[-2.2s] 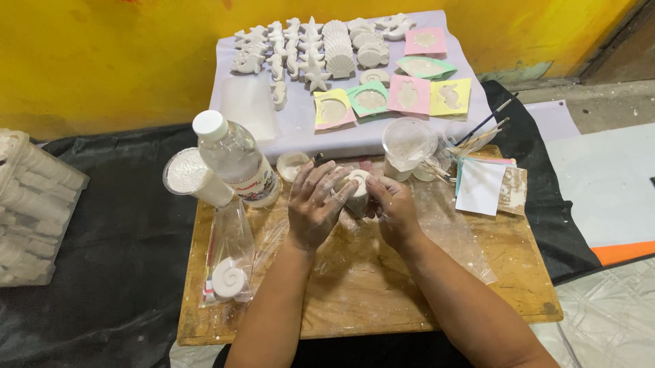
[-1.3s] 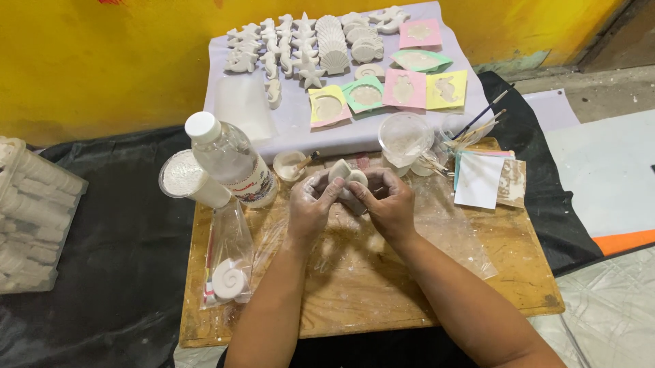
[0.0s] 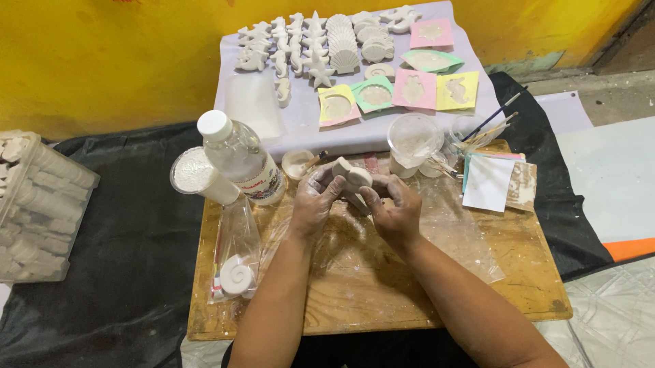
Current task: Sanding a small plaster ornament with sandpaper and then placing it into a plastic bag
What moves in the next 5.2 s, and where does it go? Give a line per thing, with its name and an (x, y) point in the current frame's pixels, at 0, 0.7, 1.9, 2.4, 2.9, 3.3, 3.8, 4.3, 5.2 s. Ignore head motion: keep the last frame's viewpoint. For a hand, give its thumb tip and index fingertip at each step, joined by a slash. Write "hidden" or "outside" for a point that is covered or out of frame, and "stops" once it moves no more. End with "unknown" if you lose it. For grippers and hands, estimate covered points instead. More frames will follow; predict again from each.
white spiral shell plaster ornament: (352, 175) (360, 181) (355, 226) (362, 203) (365, 202) (363, 205) (354, 210) stops
clear plastic bag: (464, 235) (464, 235) (449, 242) (445, 249) (426, 259) (385, 240) (353, 215) (343, 220) (336, 225)
left hand: (343, 175)/(343, 160) (348, 186)/(345, 175) (358, 219)/(357, 199) (366, 201)/(354, 186) (370, 201)/(359, 186) (363, 198)/(351, 177) (347, 180)/(349, 184) (349, 193)/(349, 194) (351, 202)/(364, 196)
right hand: (360, 186)/(367, 183) (355, 194)/(363, 183) (442, 243)/(467, 225) (447, 247)/(450, 231) (419, 257)/(427, 206) (391, 228)/(396, 198) (359, 207)/(367, 197) (366, 191)/(368, 165) (348, 188)/(360, 194)

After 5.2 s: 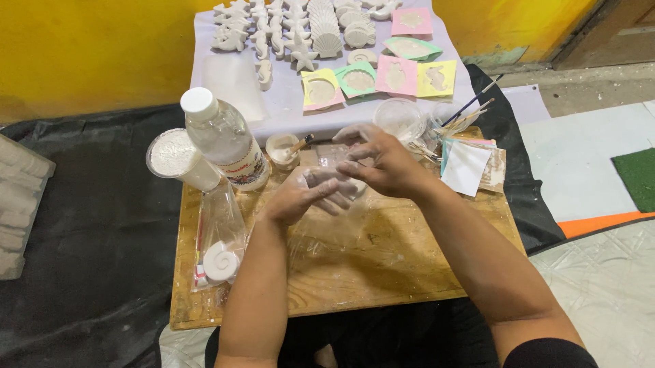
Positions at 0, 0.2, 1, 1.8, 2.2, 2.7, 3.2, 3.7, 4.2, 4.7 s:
white spiral shell plaster ornament: (352, 187) (352, 187) (345, 175) (354, 174) (370, 127) (350, 129) (346, 136) (351, 150) (346, 161) (342, 162)
clear plastic bag: (327, 202) (326, 203) (319, 199) (317, 198) (320, 197) (319, 198) (326, 198) (335, 194) stops
left hand: (341, 180)/(352, 175) (339, 180)/(346, 183) (321, 165)/(325, 170) (327, 163)/(328, 168) (339, 175)/(339, 177) (337, 174)/(337, 178) (340, 177)/(346, 174) (329, 156)/(350, 163) (320, 152)/(339, 155) (323, 159)/(342, 151)
right hand: (338, 167)/(349, 172) (341, 170)/(349, 181) (354, 191)/(353, 171) (359, 180)/(358, 171) (374, 126)/(383, 113) (353, 128)/(363, 116) (344, 142)/(346, 122) (339, 149)/(344, 135) (333, 165)/(335, 147) (336, 138)/(342, 139)

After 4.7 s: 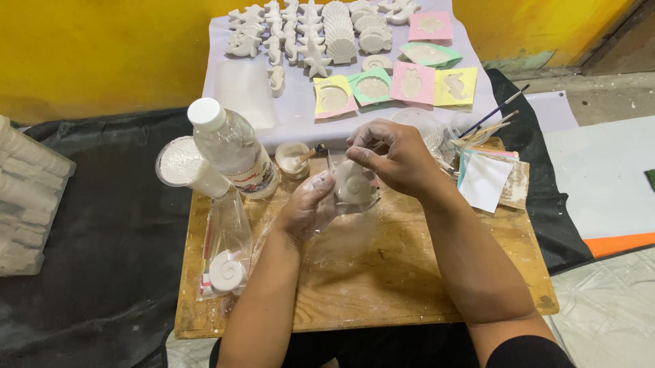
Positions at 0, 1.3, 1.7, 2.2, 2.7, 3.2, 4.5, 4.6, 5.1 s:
white spiral shell plaster ornament: (352, 185) (349, 190) (351, 199) (356, 186) (346, 178) (340, 177) (358, 191) stops
clear plastic bag: (348, 208) (354, 185) (357, 173) (365, 158) (364, 146) (381, 159) (404, 205) (403, 207) (402, 211)
left hand: (333, 175)/(354, 165) (335, 180)/(362, 171) (340, 189)/(365, 178) (344, 188)/(366, 180) (341, 182)/(352, 165) (330, 169)/(335, 167) (354, 178)/(364, 175) (356, 179)/(366, 177) (351, 183)/(362, 180)
right hand: (347, 153)/(354, 153) (356, 126)/(361, 130) (359, 100)/(371, 110) (375, 67)/(385, 80) (361, 123)/(413, 47) (423, 140)/(431, 143) (470, 118)/(469, 118) (456, 118)/(472, 122) (466, 128)/(471, 128)

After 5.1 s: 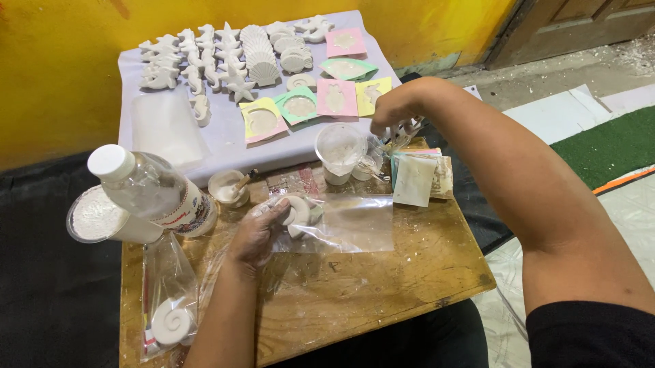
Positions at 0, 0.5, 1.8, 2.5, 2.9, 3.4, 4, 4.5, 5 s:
right hand: (381, 136)/(388, 135) (388, 150)/(392, 141) (388, 158)/(386, 141) (402, 158)/(390, 143) (401, 155)/(391, 140) (403, 160)/(396, 144) (406, 155)/(399, 141) (403, 156)/(398, 142) (403, 159)/(401, 143)

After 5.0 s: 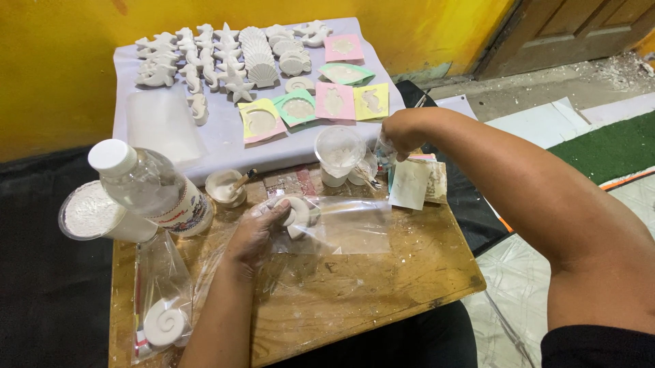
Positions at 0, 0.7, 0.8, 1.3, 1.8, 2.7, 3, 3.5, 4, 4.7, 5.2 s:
white spiral shell plaster ornament: (295, 215) (295, 215) (295, 215) (295, 214) (295, 214) (284, 205) (278, 201) (266, 197) (265, 198) (260, 201) (259, 201)
clear plastic bag: (337, 225) (337, 224) (337, 225) (336, 224) (336, 224) (332, 204) (325, 193) (314, 186) stops
small yellow paint tube: hidden hidden hidden hidden hidden hidden (389, 129) (378, 159) (352, 174) (396, 152) (366, 155)
left hand: (288, 204)/(297, 197) (288, 206)/(297, 200) (286, 204)/(296, 198) (286, 204)/(296, 198) (288, 204)/(298, 197) (276, 193)/(288, 190) (262, 185)/(283, 179) (263, 194)/(269, 173) (262, 196)/(266, 171) (256, 198)/(261, 172) (256, 199)/(261, 173)
right hand: (400, 162)/(397, 147) (405, 165)/(402, 149) (404, 165)/(402, 149) (402, 163)/(400, 149) (403, 163)/(399, 151) (397, 132)/(391, 123) (396, 134)/(395, 121) (385, 165)/(388, 150) (361, 170)/(363, 152) (402, 143)/(401, 128) (366, 159)/(367, 143)

